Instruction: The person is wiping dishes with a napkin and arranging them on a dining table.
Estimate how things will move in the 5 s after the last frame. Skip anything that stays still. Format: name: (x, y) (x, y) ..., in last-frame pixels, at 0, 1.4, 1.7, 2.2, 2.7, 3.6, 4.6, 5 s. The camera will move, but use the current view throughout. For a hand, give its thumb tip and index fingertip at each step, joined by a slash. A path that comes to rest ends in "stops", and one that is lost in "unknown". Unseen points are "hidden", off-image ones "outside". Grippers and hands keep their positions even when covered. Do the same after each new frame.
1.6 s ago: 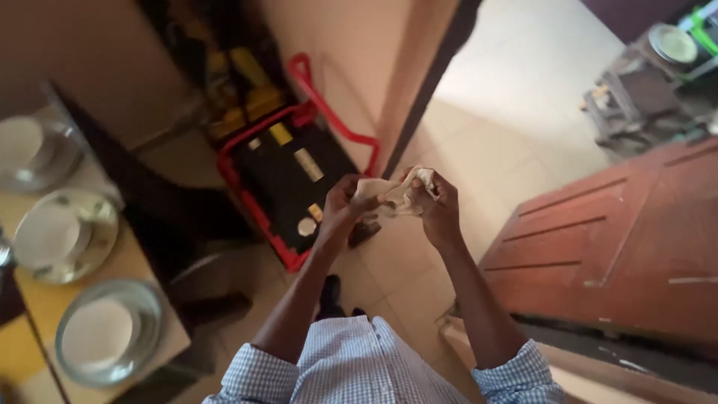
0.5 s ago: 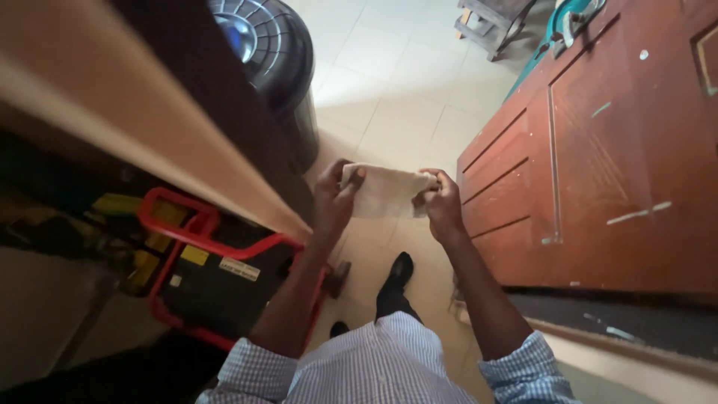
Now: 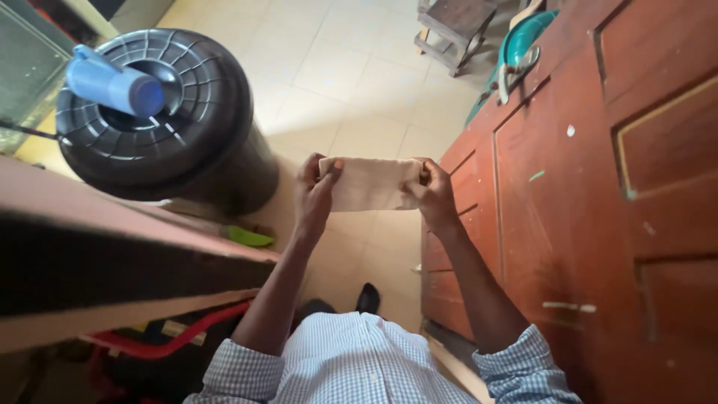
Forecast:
white napkin: (370, 183) outside outside outside outside outside outside outside
left hand: (340, 161)/(333, 176) outside outside outside outside outside outside outside
right hand: (402, 184)/(404, 166) outside outside outside outside outside outside outside

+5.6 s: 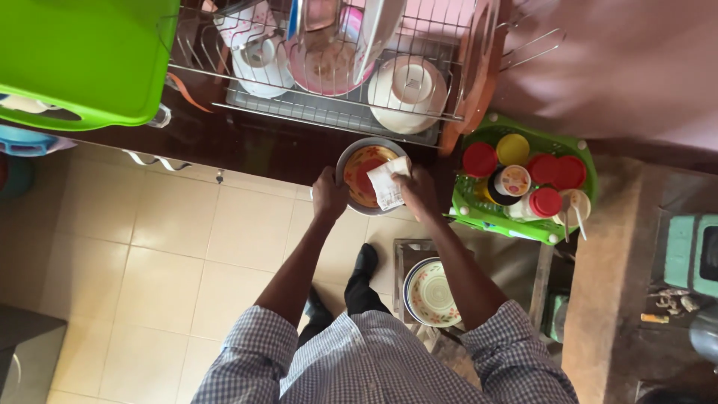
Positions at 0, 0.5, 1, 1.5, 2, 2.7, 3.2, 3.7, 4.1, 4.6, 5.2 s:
white napkin: (388, 182) (342, 204) (216, 307) outside outside outside outside outside outside outside outside
orange floral bowl with red center: (372, 175) (320, 204) (187, 318) (103, 401) outside (38, 403) (59, 366) outside outside outside outside
left hand: (342, 182)/(339, 176) (291, 195)/(295, 196) (119, 335)/(160, 295) outside/(85, 382) outside/(73, 395) outside outside/(17, 366) outside outside outside outside
right hand: (394, 175)/(399, 174) (345, 198)/(343, 194) (220, 309)/(225, 298) outside outside outside outside outside outside outside outside

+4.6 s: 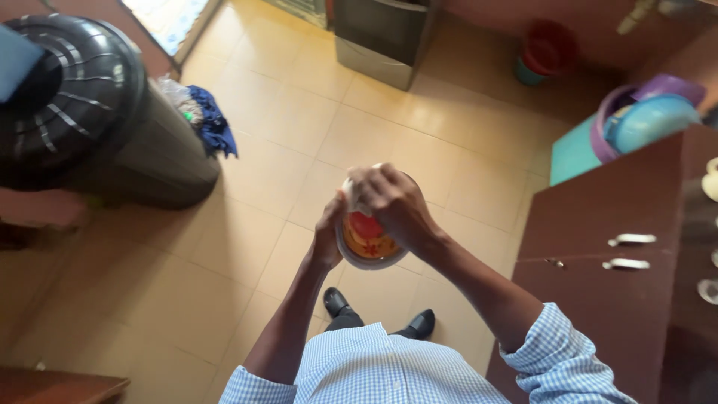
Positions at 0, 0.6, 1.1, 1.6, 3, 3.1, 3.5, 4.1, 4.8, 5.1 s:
white napkin: (361, 189) (273, 188) (179, 174) (165, 153) outside outside outside outside outside outside
orange floral bowl with red center: (375, 222) (223, 193) (144, 154) (114, 122) outside outside outside outside outside outside
left hand: (335, 193)/(365, 185) (187, 198)/(203, 164) (112, 165)/(113, 143) (71, 128)/(82, 113) outside outside outside outside outside outside
right hand: (366, 200)/(354, 177) (275, 182)/(279, 198) (189, 173)/(186, 173) (178, 149)/(150, 155) outside outside outside outside outside outside

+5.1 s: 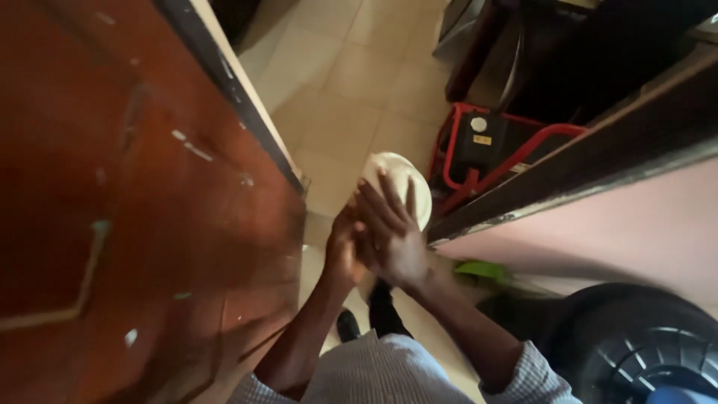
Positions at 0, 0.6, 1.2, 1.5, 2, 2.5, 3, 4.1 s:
white napkin: (379, 180) (432, 75) outside outside outside outside outside outside
orange floral bowl with red center: (397, 193) (405, 72) outside outside outside outside outside outside
left hand: (355, 216)/(366, 193) (366, 90)/(372, 81) outside outside outside outside outside outside
right hand: (362, 230)/(359, 194) (428, 101)/(424, 83) (404, 4)/outside outside outside outside outside outside

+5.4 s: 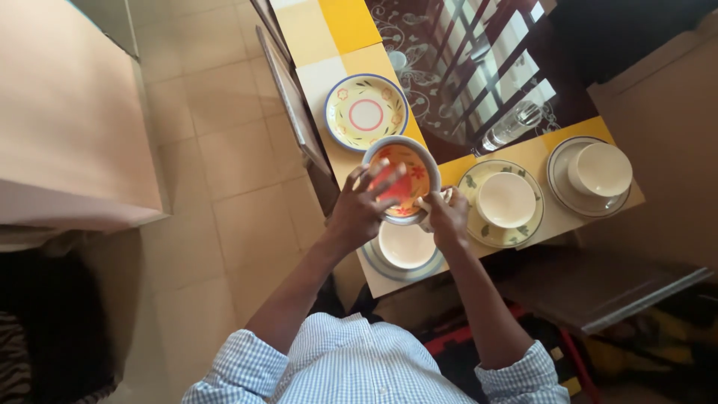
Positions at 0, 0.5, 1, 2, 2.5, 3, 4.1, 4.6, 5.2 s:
white napkin: (438, 204) (429, 149) (402, 106) (394, 95) (399, 96) (410, 137) (404, 263) outside outside
orange floral bowl with red center: (399, 180) (394, 136) (371, 109) (366, 104) (366, 104) (368, 103) (368, 103) (368, 103) hidden
left hand: (379, 211)/(395, 201) (367, 145)/(367, 129) (354, 123)/(346, 110) (351, 118)/(343, 110) (354, 125)/(339, 123) (381, 141)/(380, 142) (404, 236)/(398, 240) outside outside
right hand: (428, 194)/(431, 192) (421, 145)/(427, 142) (399, 101)/(399, 105) (392, 94)/(390, 98) (395, 93)/(400, 93) (403, 132)/(407, 135) (395, 272)/(411, 260) outside outside

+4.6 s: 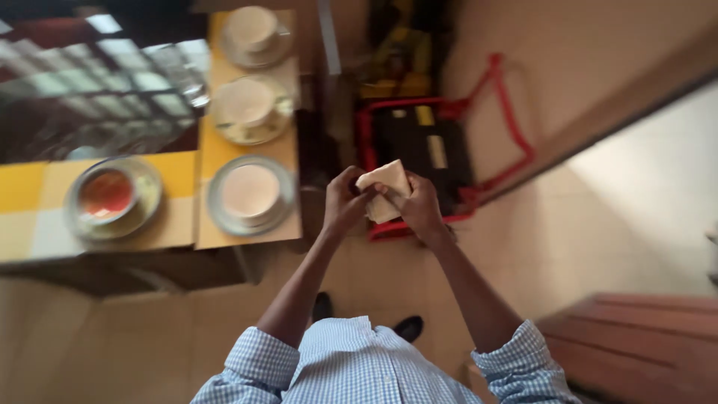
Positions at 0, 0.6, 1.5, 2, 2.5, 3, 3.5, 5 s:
white napkin: (384, 189) (608, 245) outside outside outside outside outside outside
left hand: (382, 186)/(371, 179) (603, 237)/(596, 233) outside outside outside outside outside outside
right hand: (378, 186)/(381, 180) (628, 240)/(624, 233) outside outside outside outside outside outside

